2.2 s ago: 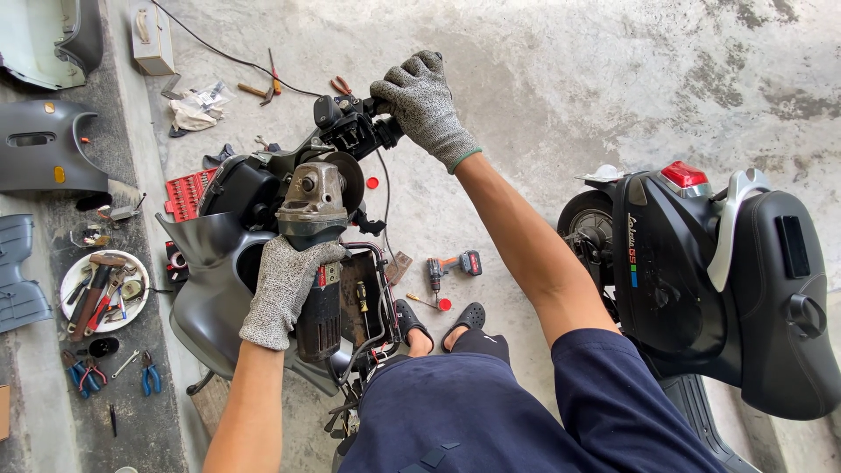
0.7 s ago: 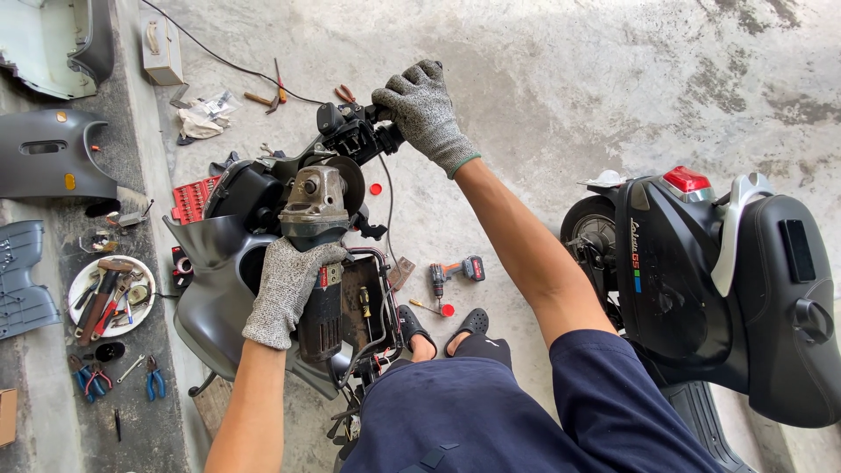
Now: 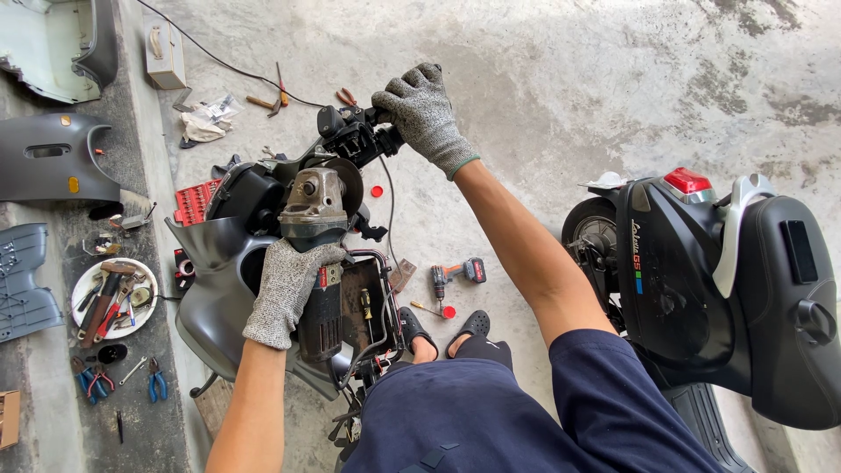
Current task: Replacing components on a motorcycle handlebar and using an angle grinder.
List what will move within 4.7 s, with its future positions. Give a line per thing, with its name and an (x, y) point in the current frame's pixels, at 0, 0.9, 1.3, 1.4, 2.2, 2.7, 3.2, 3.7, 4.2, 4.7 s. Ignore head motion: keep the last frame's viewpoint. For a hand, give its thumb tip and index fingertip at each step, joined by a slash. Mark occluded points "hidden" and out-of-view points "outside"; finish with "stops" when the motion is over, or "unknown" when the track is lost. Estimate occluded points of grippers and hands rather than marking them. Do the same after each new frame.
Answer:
angle grinder: (318, 242) (319, 243) (318, 242) (317, 240) (318, 241) (320, 241) (340, 275) (348, 307) (388, 349) (444, 382)
black brake lever assembly: (364, 121) (365, 121) (363, 121) (362, 121) (363, 120) (365, 120) (370, 119) (367, 108) (351, 112) (339, 128)
left hand: (340, 255)/(331, 246) (341, 254)/(333, 246) (341, 254)/(333, 245) (342, 254)/(334, 246) (342, 253)/(333, 244) (343, 254)/(334, 243) (358, 283)/(356, 275) (350, 327)/(372, 289) (395, 376)/(400, 329) (461, 401)/(448, 359)
right hand: (382, 115)/(378, 103) (383, 116)/(378, 103) (382, 113)/(377, 102) (380, 114)/(377, 102) (380, 114)/(377, 102) (382, 114)/(377, 103) (384, 112)/(384, 101) (391, 112)/(387, 91) (378, 116)/(377, 96) (361, 122)/(363, 110)

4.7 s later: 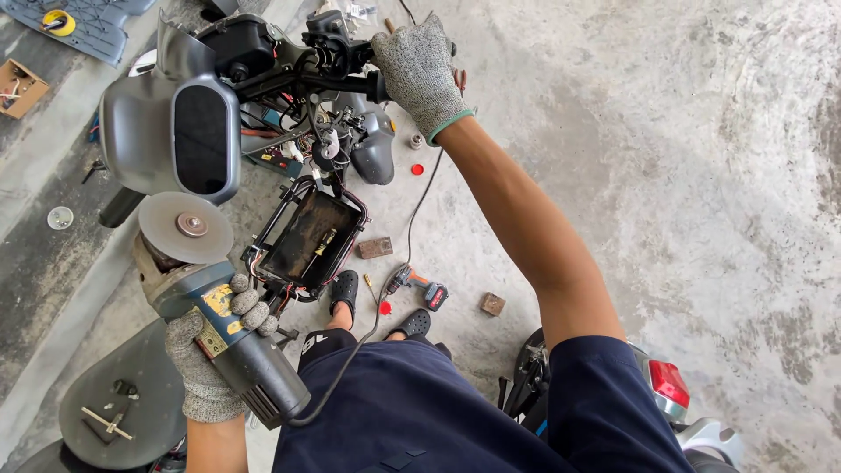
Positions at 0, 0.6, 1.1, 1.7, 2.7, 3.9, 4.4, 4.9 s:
angle grinder: (205, 297) (241, 235) (241, 158) (258, 160) (258, 160) (241, 166) (241, 168) (250, 173)
black brake lever assembly: (355, 50) (376, 56) (369, 68) (362, 73) (355, 68) (351, 73) (351, 81) (344, 79)
left hand: (193, 319)/(238, 289) (262, 243)/(267, 242) (258, 184)/(252, 182) (279, 184)/(260, 173) (280, 179)/(258, 176) (249, 189)/(258, 169) (255, 185)/(257, 177) (263, 189)/(259, 182)
right hand: (379, 61)/(390, 54) (397, 58)/(413, 42) (395, 82)/(394, 62) (391, 85)/(393, 65) (385, 80)/(385, 61) (409, 75)/(407, 74) (423, 82)/(408, 77) (407, 81)/(401, 84)

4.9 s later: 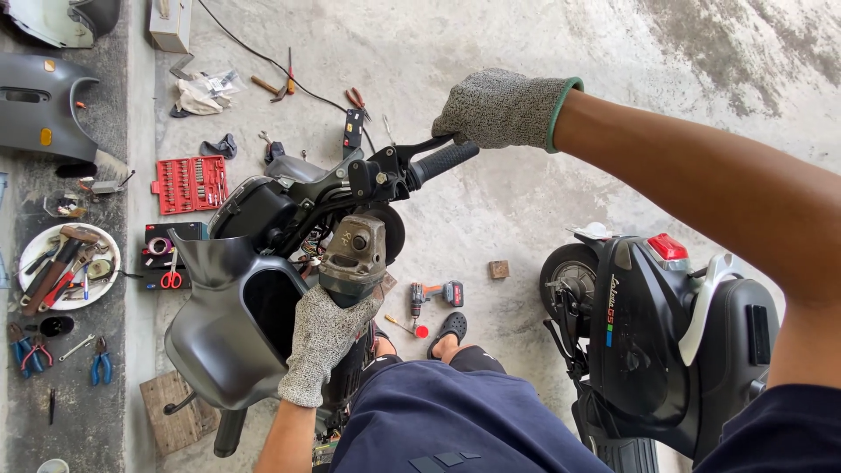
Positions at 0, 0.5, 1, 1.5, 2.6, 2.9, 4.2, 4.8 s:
black brake lever assembly: (397, 159) (396, 160) (395, 161) (397, 159) (397, 159) (397, 160) (398, 161) (387, 145)
left hand: (381, 297)/(353, 295) (384, 297)/(356, 294) (388, 295)/(357, 295) (389, 295)/(360, 301) (391, 296)/(362, 292) (387, 299)/(357, 289) (386, 297)/(360, 290) (389, 312)/(369, 294)
right hand: (469, 133)/(454, 138) (469, 135)/(454, 140) (466, 139)/(452, 140) (468, 137)/(453, 138) (465, 137)/(458, 140) (468, 133)/(459, 138) (467, 137)/(462, 139) (449, 117)/(449, 125)

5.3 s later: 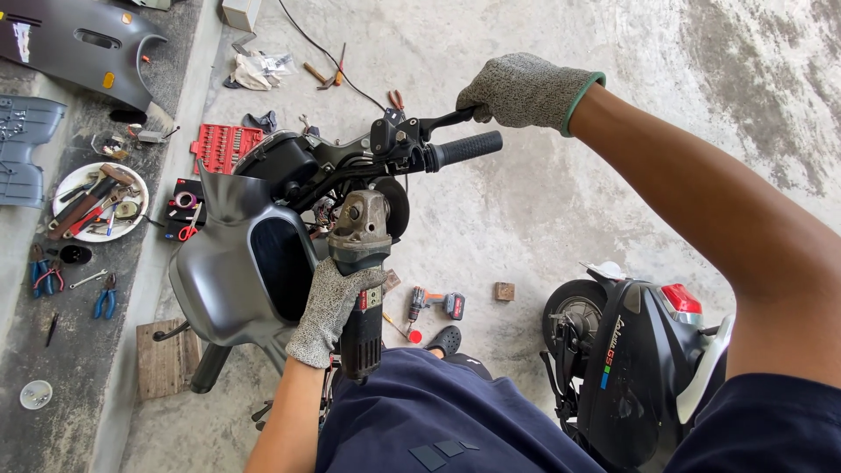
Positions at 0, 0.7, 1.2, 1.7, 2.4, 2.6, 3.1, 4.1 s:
left hand: (379, 273)/(374, 269) (379, 272)/(378, 270) (378, 271)/(379, 272) (381, 272)/(378, 271) (384, 274)/(378, 272) (385, 275)/(380, 273) (385, 275)/(378, 272) (392, 284)/(383, 270)

